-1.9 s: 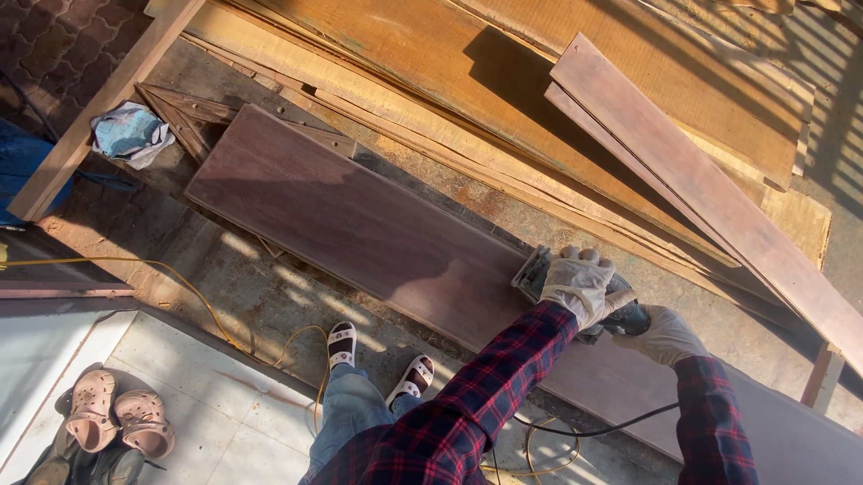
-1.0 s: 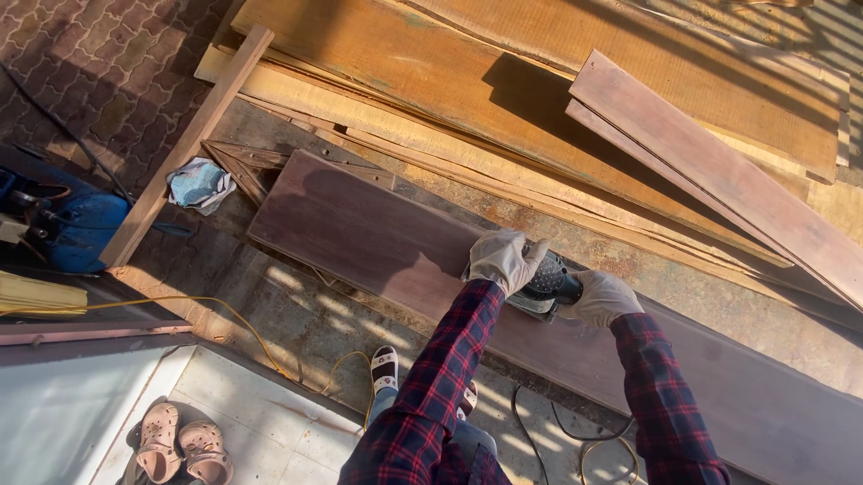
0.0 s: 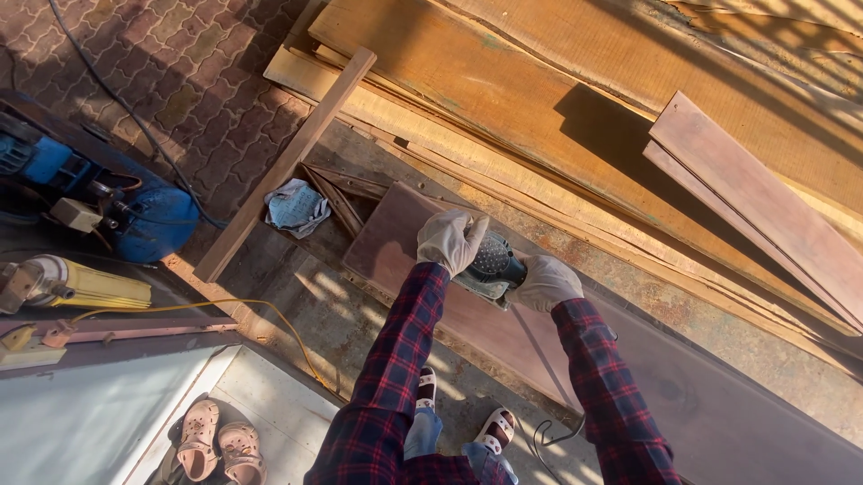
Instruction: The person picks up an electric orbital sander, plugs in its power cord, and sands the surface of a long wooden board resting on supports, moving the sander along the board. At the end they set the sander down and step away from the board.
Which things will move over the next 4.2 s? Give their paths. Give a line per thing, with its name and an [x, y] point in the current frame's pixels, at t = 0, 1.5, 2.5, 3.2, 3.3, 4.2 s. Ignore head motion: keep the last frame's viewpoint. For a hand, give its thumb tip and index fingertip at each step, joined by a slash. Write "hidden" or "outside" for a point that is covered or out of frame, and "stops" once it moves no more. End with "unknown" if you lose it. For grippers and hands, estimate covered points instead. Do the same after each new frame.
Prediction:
teal electric orbital sander: [485, 263] [510, 277] [713, 400] [695, 410] [680, 403] [486, 302]
left hand: [486, 216]/[463, 234] [506, 231]/[493, 243] [739, 376]/[705, 358] [729, 376]/[685, 381] [710, 367]/[669, 375] [486, 258]/[467, 273]
right hand: [505, 300]/[511, 278] [522, 317]/[532, 297] [724, 442]/[725, 414] [723, 456]/[722, 426] [708, 449]/[707, 417] [508, 338]/[514, 314]

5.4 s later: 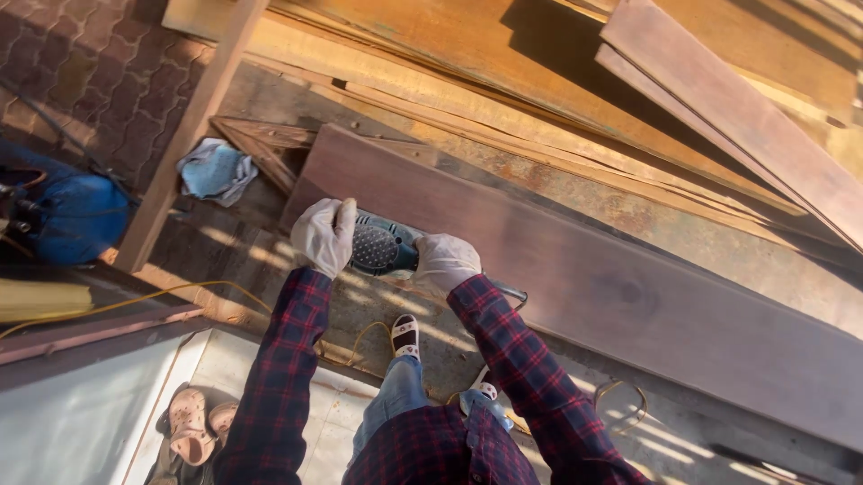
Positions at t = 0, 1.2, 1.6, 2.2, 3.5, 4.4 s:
teal electric orbital sander: [371, 244] [714, 371] [724, 376] [653, 332] [388, 237] [292, 217]
left hand: [347, 201]/[342, 218] [751, 362]/[696, 346] [768, 372]/[720, 354] [667, 307]/[638, 306] [366, 189]/[357, 205] [266, 171]/[264, 191]
right hand: [407, 279]/[414, 262] [731, 408]/[729, 373] [744, 416]/[742, 386] [673, 367]/[667, 334] [425, 269]/[424, 250] [343, 245]/[345, 236]

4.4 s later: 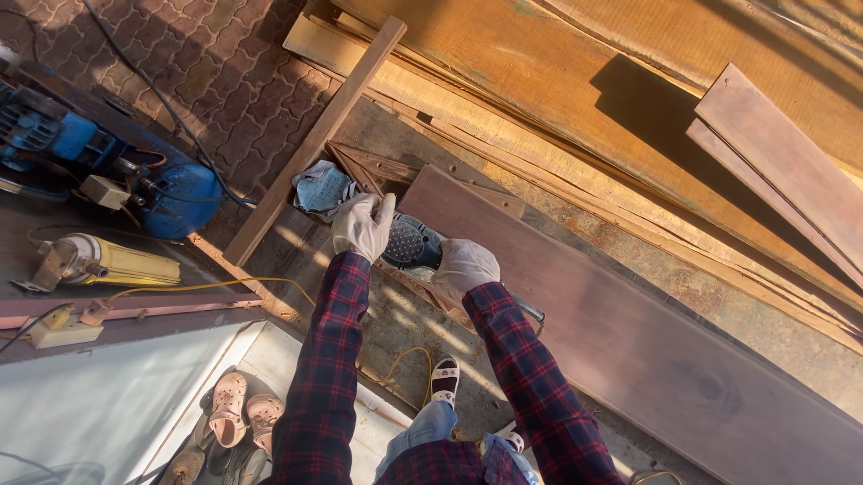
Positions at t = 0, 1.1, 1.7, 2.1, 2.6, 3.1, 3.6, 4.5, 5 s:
teal electric orbital sander: [401, 240] [576, 323] [747, 418] [828, 484] outside outside outside [855, 394] [772, 347]
left hand: [387, 194]/[378, 211] [573, 278]/[557, 285] [759, 405]/[740, 376] outside/[833, 444] outside outside outside outside/[822, 365] [776, 296]/[740, 319]
right hand: [443, 274]/[444, 265] [619, 367]/[608, 349] [767, 461]/[765, 435] outside outside outside outside outside [813, 392]/[802, 356]

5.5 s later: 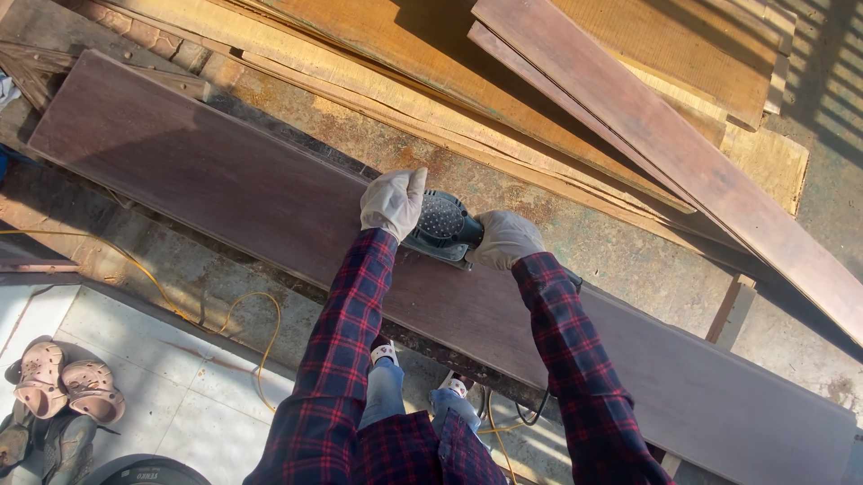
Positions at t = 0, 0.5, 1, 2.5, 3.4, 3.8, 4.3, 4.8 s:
teal electric orbital sander: [434, 224] [483, 243] [581, 287] [589, 312] [445, 257] [419, 250] [533, 298] [639, 353]
left hand: [424, 167]/[412, 196] [475, 189]/[459, 217] [593, 242]/[558, 260] [592, 268]/[568, 286] [429, 200]/[422, 223] [404, 197]/[394, 223] [528, 247]/[504, 266] [663, 321]/[618, 317]
right hand: [463, 262]/[472, 234] [516, 279]/[515, 253] [606, 325]/[606, 300] [617, 350]/[615, 321] [479, 296]/[477, 267] [468, 288]/[459, 263] [561, 338]/[561, 307] [663, 393]/[662, 361]

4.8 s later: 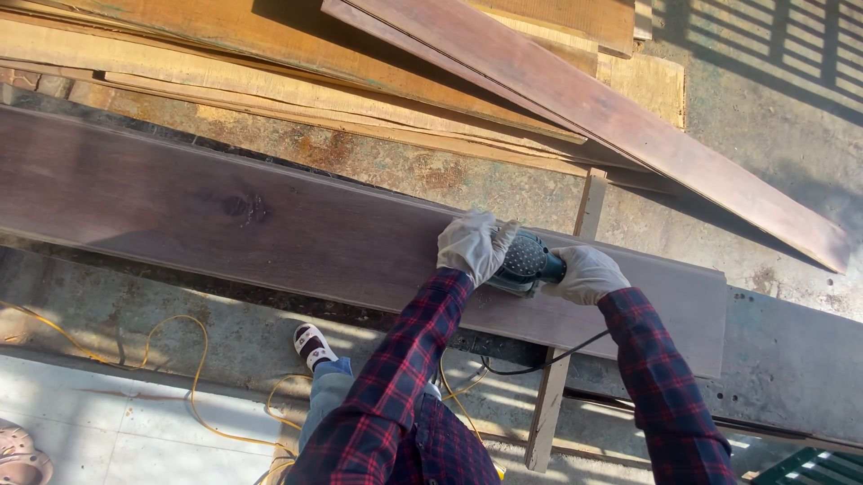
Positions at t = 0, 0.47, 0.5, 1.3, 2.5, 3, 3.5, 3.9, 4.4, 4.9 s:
teal electric orbital sander: [514, 260] [579, 275] [579, 275] [501, 261] [270, 219] [317, 219] [455, 246] [539, 274] [563, 301] [492, 288]
left hand: [518, 220]/[490, 231] [591, 244]/[568, 246] [590, 245]/[567, 248] [493, 211]/[479, 237] [233, 165]/[247, 186] [291, 167]/[291, 190] [447, 198]/[431, 218] [552, 243]/[522, 236] [570, 257]/[547, 278] [484, 239]/[473, 264]
right hand: [544, 293]/[542, 265] [616, 313]/[614, 291] [616, 313]/[614, 291] [532, 296]/[532, 274] [296, 249]/[312, 225] [352, 249]/[356, 225] [483, 277]/[485, 252] [573, 312]/[575, 288] [599, 337]/[602, 316] [525, 322]/[526, 293]

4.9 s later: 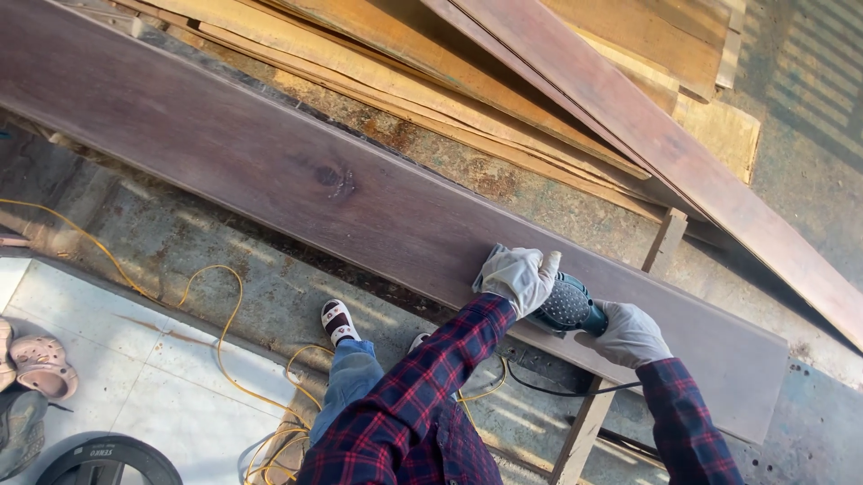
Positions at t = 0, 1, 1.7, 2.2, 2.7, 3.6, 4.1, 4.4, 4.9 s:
teal electric orbital sander: [552, 299] [362, 216] [479, 274] [583, 339] [589, 356] [448, 277] [358, 233] [302, 204] [308, 212]
left hand: [559, 250]/[537, 272] [343, 160]/[345, 188] [482, 235]/[458, 247] [605, 320]/[564, 313] [612, 330]/[576, 333] [441, 226]/[425, 250] [349, 177]/[343, 201] [288, 146]/[287, 172] [299, 156]/[291, 181]
right hand: [578, 339]/[581, 311] [390, 254]/[401, 229] [503, 310]/[506, 283] [606, 378]/[608, 345] [616, 396]/[618, 365] [469, 315]/[479, 283] [370, 266]/[382, 232] [315, 235]/[330, 206] [332, 247]/[345, 230]

